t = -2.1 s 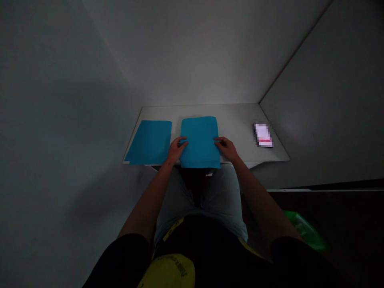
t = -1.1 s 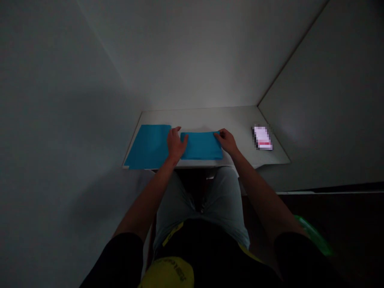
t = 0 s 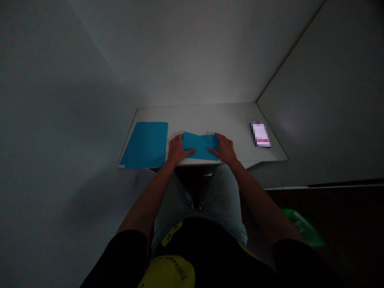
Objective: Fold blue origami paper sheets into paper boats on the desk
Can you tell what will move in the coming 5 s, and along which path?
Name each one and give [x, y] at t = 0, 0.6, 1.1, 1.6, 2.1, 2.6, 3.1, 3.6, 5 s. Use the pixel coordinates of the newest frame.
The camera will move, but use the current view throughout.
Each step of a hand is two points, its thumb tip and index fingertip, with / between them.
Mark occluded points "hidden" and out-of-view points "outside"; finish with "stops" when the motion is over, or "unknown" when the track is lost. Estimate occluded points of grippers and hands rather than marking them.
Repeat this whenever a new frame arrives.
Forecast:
blue origami paper sheet: [200, 146] [200, 148] [201, 152] [201, 153] [202, 154] [201, 157] [201, 147] [201, 154] [205, 159]
left hand: [194, 149]/[184, 134] [198, 156]/[199, 145] [199, 164]/[199, 151] [196, 153]/[199, 148] [196, 160]/[200, 154] [187, 166]/[193, 157] [188, 146]/[185, 141] [189, 157]/[191, 151] [189, 159]/[187, 151]
right hand: [208, 147]/[214, 133] [206, 152]/[202, 147] [206, 163]/[204, 152] [208, 153]/[204, 148] [208, 156]/[204, 153] [216, 163]/[212, 154] [214, 145]/[216, 139] [214, 156]/[209, 150] [217, 155]/[216, 149]

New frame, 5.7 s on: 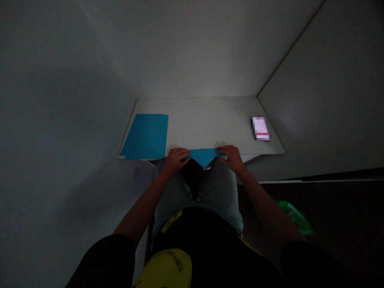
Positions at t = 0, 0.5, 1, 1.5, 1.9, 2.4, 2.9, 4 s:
blue origami paper sheet: [203, 157] [204, 133] [203, 134] [203, 137] [199, 138] [200, 142] [200, 145] [206, 142]
left hand: [190, 158]/[191, 154] [190, 137]/[188, 136] [193, 142]/[191, 138] [189, 138]/[187, 140] [195, 144]/[192, 146] [194, 144]/[195, 141] [194, 143]/[197, 137] [202, 145]/[201, 144]
right hand: [216, 157]/[215, 152] [219, 135]/[219, 134] [215, 139]/[215, 135] [214, 138]/[214, 135] [205, 135]/[203, 131] [206, 144]/[204, 139] [206, 142]/[202, 138] [212, 136]/[211, 136]

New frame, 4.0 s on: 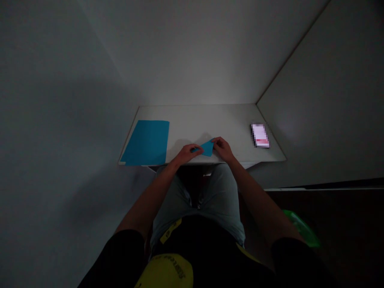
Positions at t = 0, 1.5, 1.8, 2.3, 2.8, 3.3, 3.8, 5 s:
blue origami paper sheet: [206, 149] [202, 146] [201, 146] [201, 141] [202, 146] stops
left hand: [202, 152]/[201, 150] [201, 153]/[202, 143] [200, 152]/[201, 142] [201, 150]/[200, 139] [197, 146]/[199, 138] [200, 149]/[199, 142] [195, 141]/[196, 142] [183, 134]/[187, 141]
right hand: [212, 143]/[212, 143] [200, 149]/[201, 141] [201, 148]/[201, 141] [202, 148]/[202, 140] [204, 147]/[204, 139] [205, 145]/[206, 141] [208, 142]/[210, 145] [213, 146]/[214, 143]

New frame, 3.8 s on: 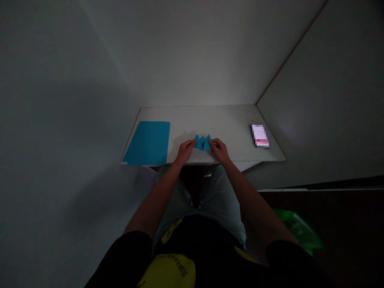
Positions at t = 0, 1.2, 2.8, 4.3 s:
blue origami paper sheet: [203, 143] [202, 145] hidden [242, 109]
left hand: [196, 141]/[197, 142] [184, 134]/[188, 141] [197, 144]/[195, 146] [164, 154]/[169, 153]

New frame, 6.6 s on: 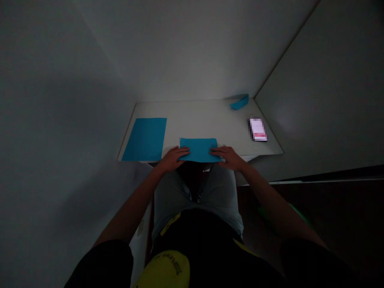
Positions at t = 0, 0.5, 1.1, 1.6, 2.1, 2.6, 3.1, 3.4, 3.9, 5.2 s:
left hand: [185, 160]/[190, 153] [182, 156]/[190, 155] [193, 149]/[193, 143] [199, 152]/[197, 147] [196, 151]/[202, 151] [197, 160]/[197, 149] [192, 157]/[195, 151] [192, 153]/[195, 150] [190, 158]/[194, 150] [200, 155]/[199, 146]
right hand: [216, 162]/[209, 153] [215, 153]/[209, 151] [208, 148]/[206, 142] [202, 151]/[201, 147] [204, 151]/[200, 145] [199, 156]/[203, 140] [202, 155]/[205, 143] [205, 152]/[206, 144] [208, 158]/[205, 145] [205, 153]/[204, 146]

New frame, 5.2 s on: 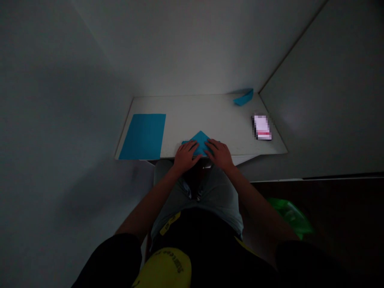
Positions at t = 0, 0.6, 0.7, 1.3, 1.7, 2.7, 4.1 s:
blue origami paper sheet: [201, 144] [201, 146] [200, 145] [199, 141] [199, 142] [199, 150] [200, 155]
left hand: [201, 154]/[200, 144] [187, 155]/[190, 151] [186, 148]/[188, 146] [186, 137]/[183, 134] [185, 143]/[188, 140] [185, 149]/[185, 147] [185, 157]/[188, 151]
right hand: [206, 151]/[205, 143] [215, 154]/[211, 151] [215, 149]/[213, 149] [212, 136]/[213, 136] [211, 141]/[205, 137] [212, 148]/[211, 145] [213, 157]/[212, 152]

